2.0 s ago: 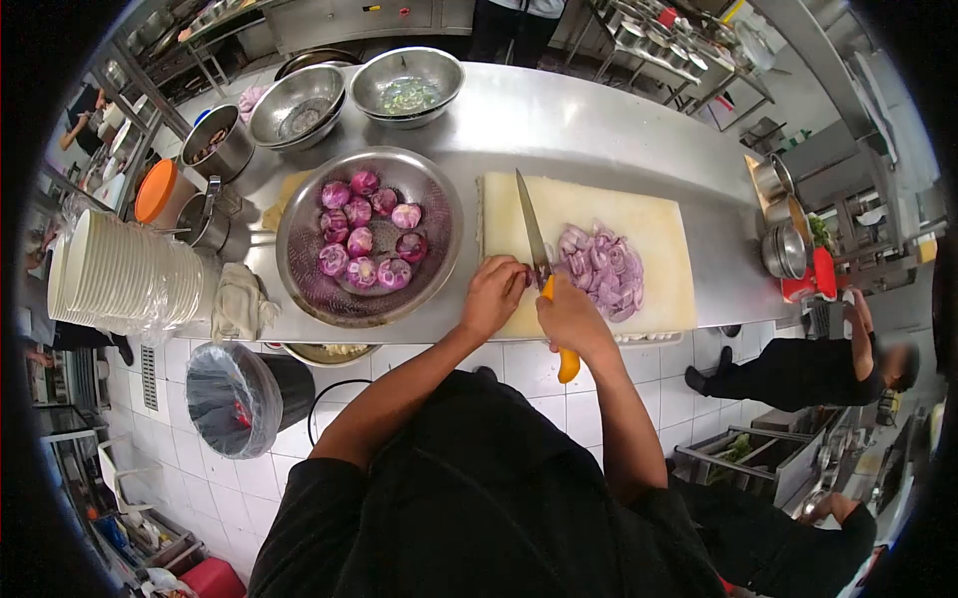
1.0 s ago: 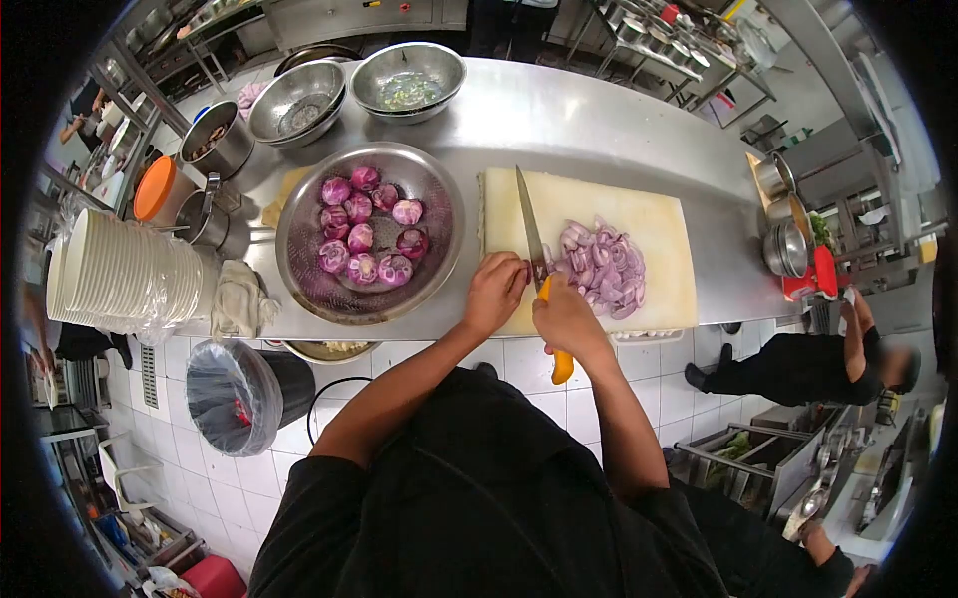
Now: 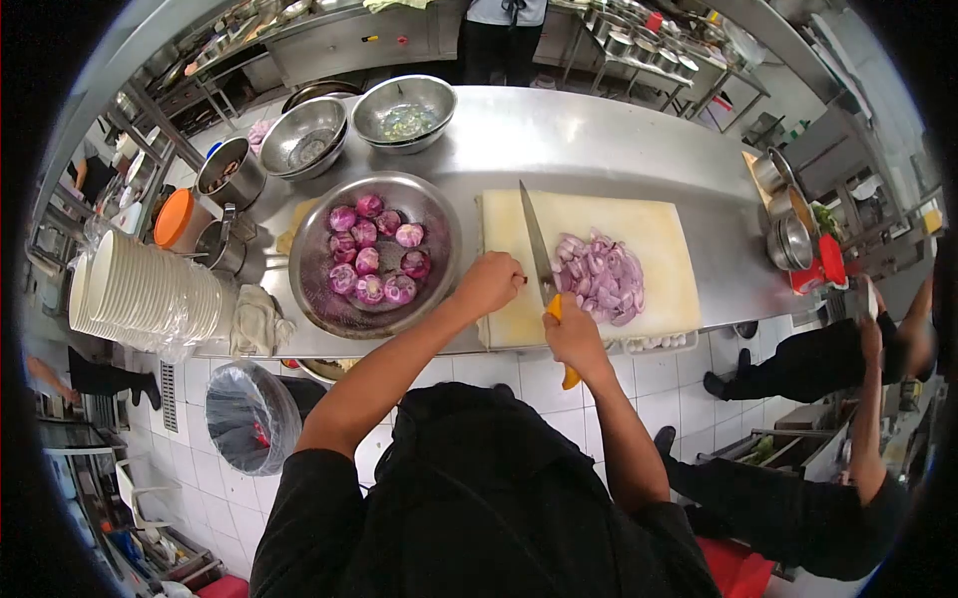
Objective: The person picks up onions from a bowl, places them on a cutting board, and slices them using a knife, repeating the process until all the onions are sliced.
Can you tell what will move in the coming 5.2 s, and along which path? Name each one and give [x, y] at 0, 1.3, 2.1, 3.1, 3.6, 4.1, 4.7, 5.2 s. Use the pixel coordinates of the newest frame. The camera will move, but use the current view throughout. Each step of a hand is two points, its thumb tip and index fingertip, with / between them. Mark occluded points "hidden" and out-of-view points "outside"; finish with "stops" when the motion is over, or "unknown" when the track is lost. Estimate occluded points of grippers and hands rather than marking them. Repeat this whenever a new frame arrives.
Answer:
chef's knife with yellow handle: [546, 281] [539, 292] [538, 293] [538, 295] [566, 280] [568, 278] [559, 277] [542, 278]
pale purple peeled onion: [410, 235] [410, 235] [410, 235] [410, 235] [399, 229] [389, 224] [534, 277] [524, 279]
left hand: [521, 279]/[518, 280] [525, 290]/[525, 291] [525, 288]/[525, 290] [442, 278]/[436, 261] [421, 241]/[406, 221] [420, 238]/[414, 226] [523, 295]/[537, 277] [525, 288]/[521, 272]
right hand: [548, 318]/[559, 308] [540, 320]/[549, 317] [540, 322]/[549, 317] [544, 336]/[552, 326] [563, 308]/[574, 305] [567, 312]/[578, 302] [559, 310]/[571, 301] [544, 313]/[559, 306]

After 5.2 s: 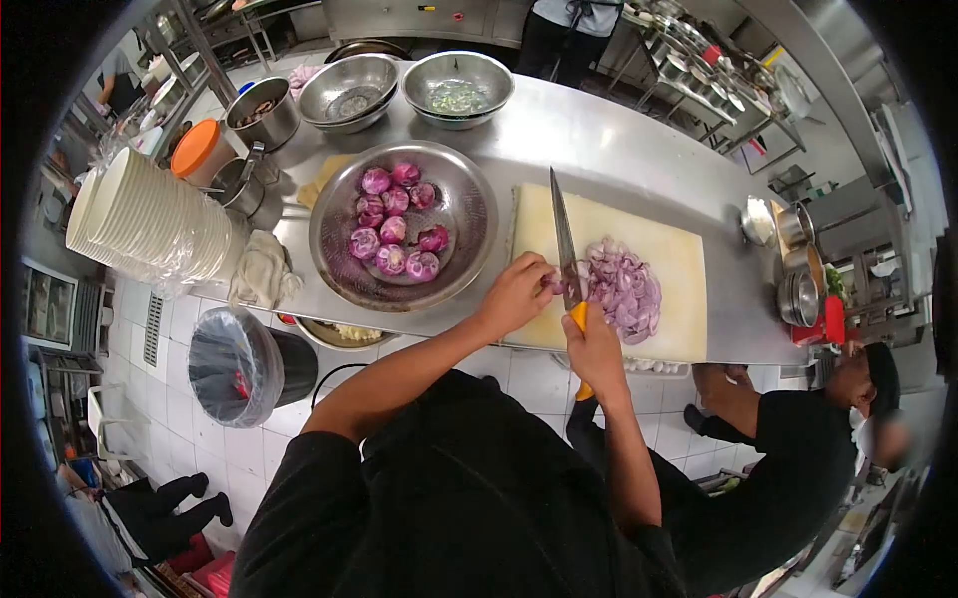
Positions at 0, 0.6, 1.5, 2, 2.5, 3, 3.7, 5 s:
chef's knife with yellow handle: [572, 284] [564, 285] [608, 288] [603, 301] [572, 303] [604, 301] [575, 293] [568, 285]
pale purple peeled onion: [552, 281] [556, 281] [572, 275] [575, 274] [556, 289] [553, 285] stops
left hand: [552, 290]/[551, 273] [551, 288]/[553, 272] [498, 306]/[507, 278] [566, 286]/[574, 277] [543, 297]/[551, 288] [551, 301]/[551, 294] [547, 290]/[551, 279] [547, 289]/[547, 280]
right hand: [568, 319]/[583, 315] [560, 315]/[574, 309] [594, 314]/[600, 318] [590, 327]/[596, 333] [561, 332]/[570, 339] [591, 330]/[599, 337] [572, 321]/[584, 322] [565, 309]/[576, 305]

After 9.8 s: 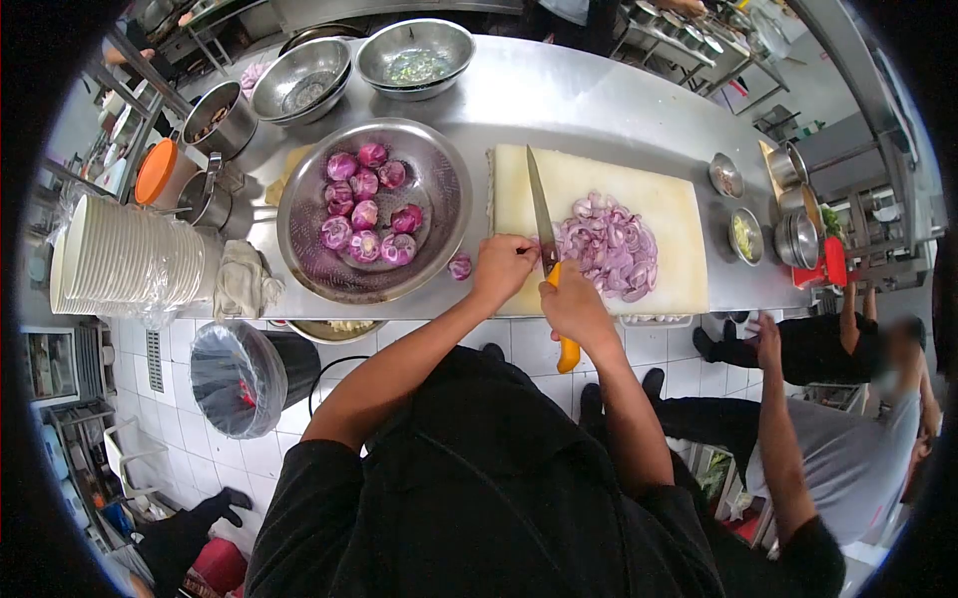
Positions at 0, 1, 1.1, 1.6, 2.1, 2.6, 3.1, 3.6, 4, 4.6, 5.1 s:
chef's knife with yellow handle: [549, 257] [548, 261] [563, 260] [563, 258] [557, 256] [553, 247] [547, 247] [554, 248] [553, 250] [546, 243] [537, 240]
red onion half: [460, 266] [451, 267] [452, 266] [528, 256] [531, 250] stops
left hand: [533, 251]/[533, 250] [464, 285]/[467, 261] [466, 283]/[472, 262] [519, 265]/[531, 247] [533, 253]/[530, 241] stops
right hand: [545, 285]/[561, 283] [542, 292]/[553, 289] [555, 287]/[564, 287] [558, 289]/[571, 285] [553, 283]/[568, 285] [551, 276]/[564, 273] [546, 276]/[560, 262] [551, 276]/[563, 266] [548, 274]/[561, 268] [545, 274]/[557, 266] [534, 269]/[548, 264]

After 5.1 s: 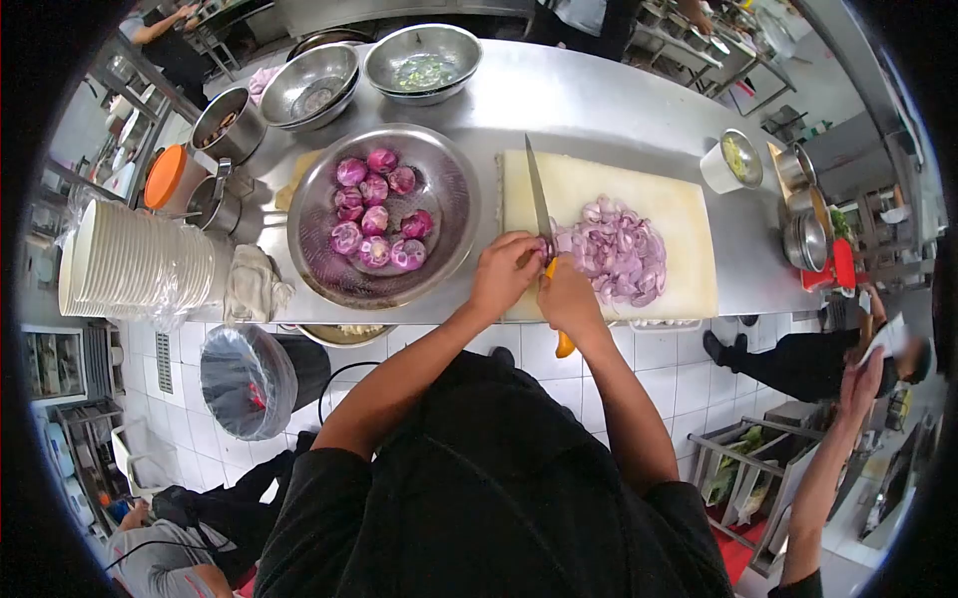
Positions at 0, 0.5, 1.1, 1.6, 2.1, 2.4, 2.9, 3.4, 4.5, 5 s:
chef's knife with yellow handle: [546, 245] [557, 256] [562, 246] [560, 255] [554, 251] [550, 251] [561, 262] [560, 260] [559, 246] [578, 251]
left hand: [538, 257]/[538, 244] [537, 257]/[537, 242] [545, 256]/[550, 244] [546, 257]/[539, 254] [544, 254]/[540, 252] [544, 256]/[541, 254] [540, 257]/[539, 253] [540, 255]/[539, 252] [536, 281]/[535, 267] [480, 296]/[476, 282]
right hand: [543, 275]/[557, 269] [553, 281]/[567, 279] [561, 278]/[577, 267] [554, 281]/[567, 280] [551, 283]/[564, 280] [543, 281]/[557, 275] [554, 287]/[568, 283] [554, 283]/[567, 281] [556, 281]/[567, 276] [576, 282]/[587, 278]

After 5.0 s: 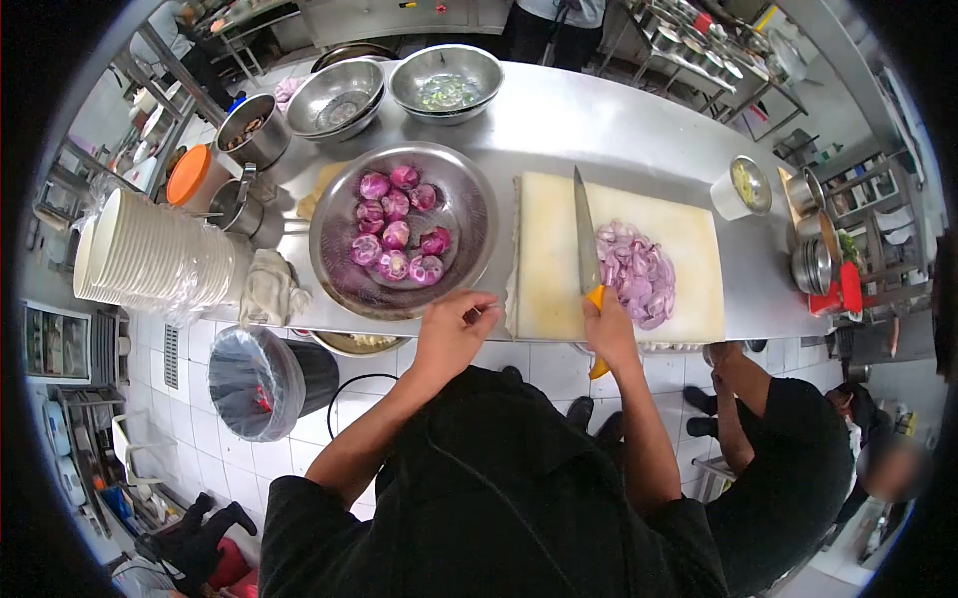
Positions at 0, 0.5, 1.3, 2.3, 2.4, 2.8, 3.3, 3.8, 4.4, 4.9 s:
chef's knife with yellow handle: [590, 274] [616, 260] [574, 261] [577, 260] [578, 259] [580, 262] [582, 261] [583, 261] [576, 266] [621, 268]
dark purple peeled onion: [370, 215] [370, 215] hidden [566, 260] [569, 265] [560, 266] [565, 265] [567, 265] [558, 269] hidden
left hand: [495, 313]/[491, 299] [434, 283]/[428, 264] [411, 216]/[408, 197] [557, 279]/[569, 253] [558, 283]/[573, 255] [556, 281]/[560, 254] [559, 271]/[559, 258] [562, 268]/[562, 256] [562, 283]/[555, 256] [526, 290]/[525, 265]
right hand: [587, 303]/[598, 300] [613, 285]/[621, 286] [569, 291]/[583, 287] [571, 292]/[584, 289] [571, 292]/[584, 289] [577, 294]/[590, 289] [580, 298]/[594, 293] [580, 294]/[594, 291] [570, 295]/[582, 296] [610, 291]/[618, 296]

